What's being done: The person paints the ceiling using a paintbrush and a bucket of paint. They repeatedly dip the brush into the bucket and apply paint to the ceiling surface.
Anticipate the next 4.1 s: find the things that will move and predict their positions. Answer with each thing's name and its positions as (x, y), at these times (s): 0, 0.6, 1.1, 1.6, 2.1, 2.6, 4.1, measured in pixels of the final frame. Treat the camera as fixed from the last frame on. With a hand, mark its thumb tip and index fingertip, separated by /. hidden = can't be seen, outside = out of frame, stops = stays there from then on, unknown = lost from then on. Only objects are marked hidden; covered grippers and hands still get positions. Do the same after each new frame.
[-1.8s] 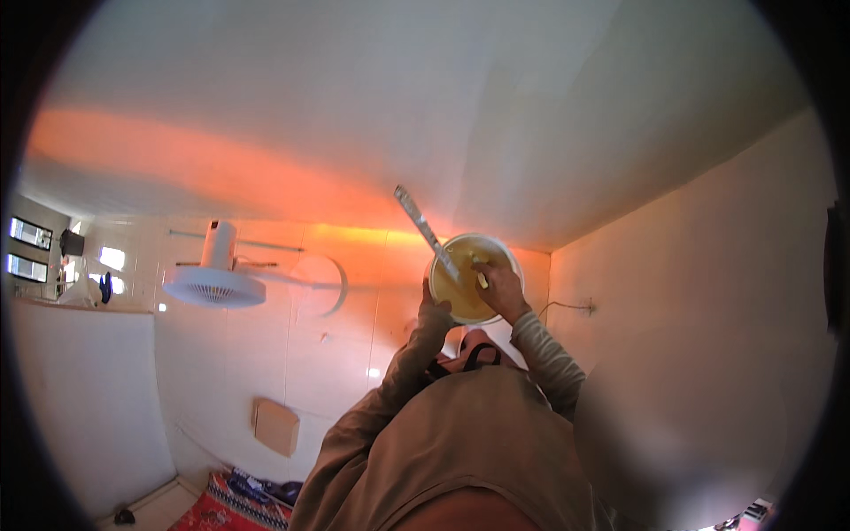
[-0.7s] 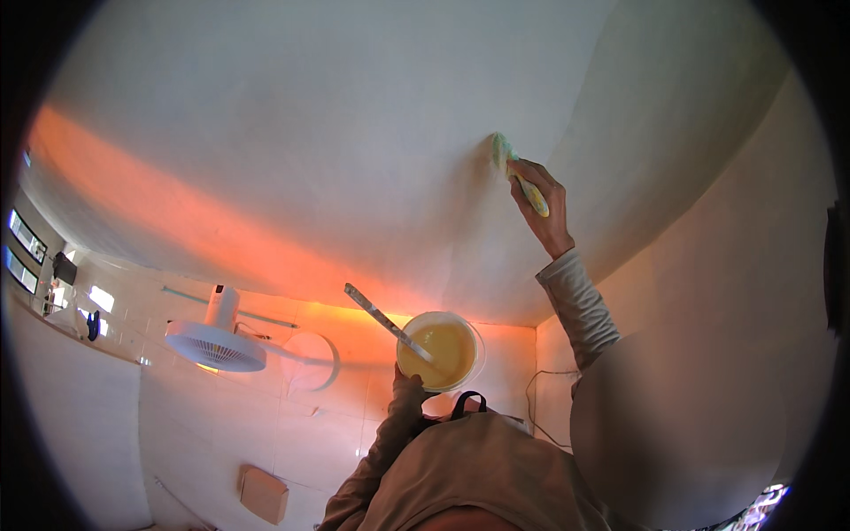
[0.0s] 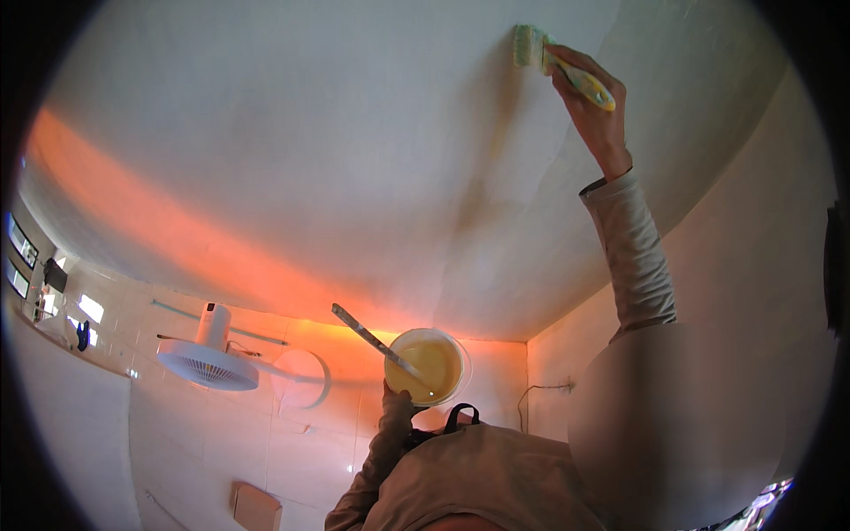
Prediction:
green and yellow paintbrush: (555, 61) (508, 160) (480, 215) (503, 191) (495, 222) (486, 243) (482, 252)
right hand: (554, 67)/(552, 48) (508, 171)/(502, 151) (484, 230)/(476, 216) (501, 217)/(495, 197) (501, 239)/(492, 227) (490, 262)/(480, 253) (487, 269)/(478, 261)

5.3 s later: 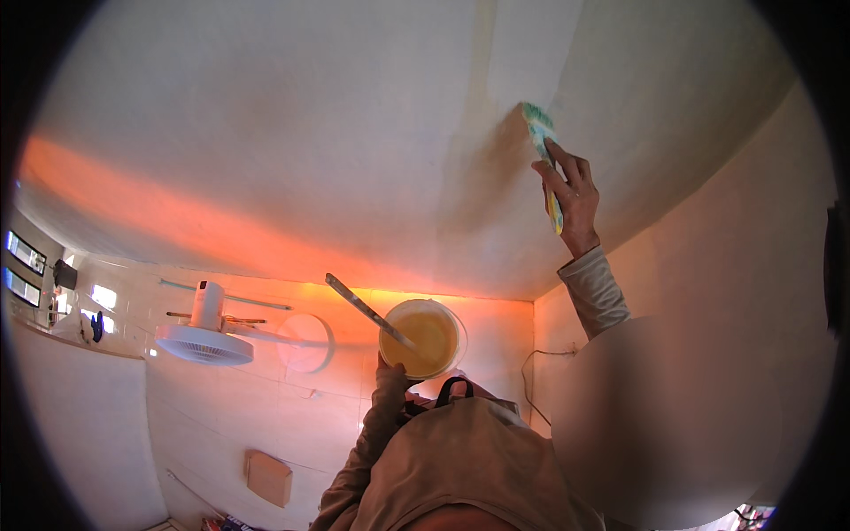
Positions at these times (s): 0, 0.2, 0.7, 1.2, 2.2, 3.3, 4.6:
green and yellow paintbrush: (545, 157) (529, 164) (539, 148) (504, 184) outside (483, 149) (546, 113)
right hand: (544, 182)/(536, 166) (527, 194)/(519, 178) (543, 163)/(532, 146) (510, 201)/(499, 189) (540, 16)/outside (489, 173)/(479, 162) (545, 139)/(534, 123)

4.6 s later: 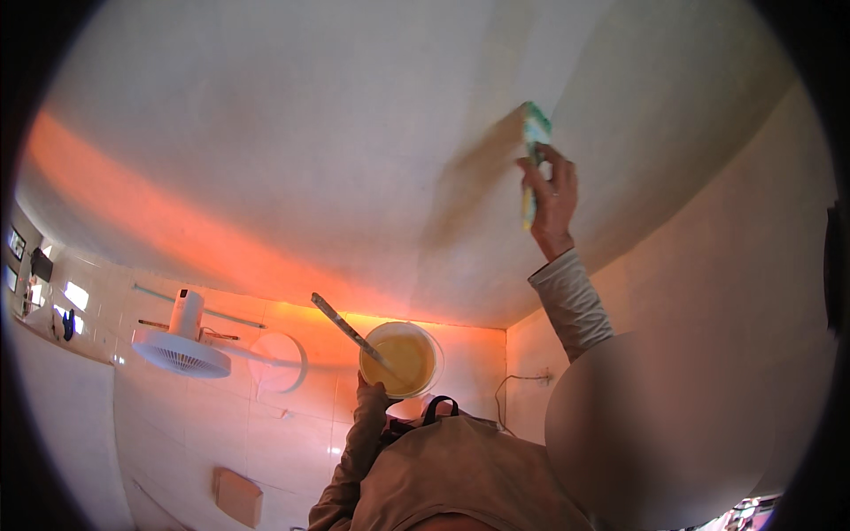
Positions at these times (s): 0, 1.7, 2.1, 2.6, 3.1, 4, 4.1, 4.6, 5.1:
green and yellow paintbrush: (534, 154) (506, 188) (536, 109) (498, 144) (510, 146) (509, 136) (489, 186) (557, 93) (441, 311)
right hand: (530, 177)/(522, 163) (507, 208)/(499, 194) (536, 116)/(531, 103) (499, 159)/(491, 145) (510, 173)/(500, 158) (509, 164)/(500, 148) (492, 206)/(484, 194) (554, 113)/(542, 97) (437, 314)/(435, 306)

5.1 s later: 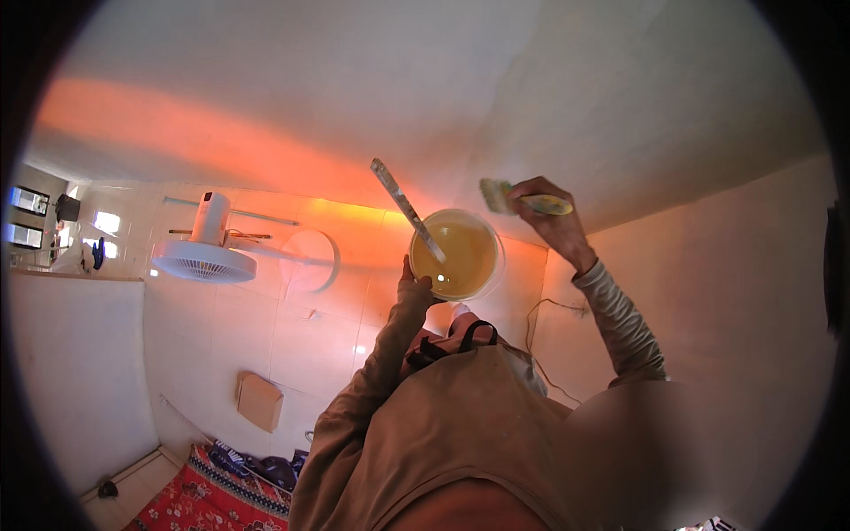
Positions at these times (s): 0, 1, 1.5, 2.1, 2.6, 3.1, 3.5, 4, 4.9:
green and yellow paintbrush: (521, 200) (458, 259) (522, 238) (721, 0) hidden hidden hidden hidden (671, 21)
left hand: (430, 281)/(406, 251) (431, 280)/(408, 252) (437, 276)/(422, 247) (438, 278)/(426, 249) (440, 274)/(429, 247) (443, 268)/(432, 244) (440, 271)/(427, 247) (430, 281)/(422, 254) (433, 278)/(421, 257)
right hand: (515, 203)/(514, 194) (459, 259)/(456, 248) (546, 242)/(534, 232) unknown

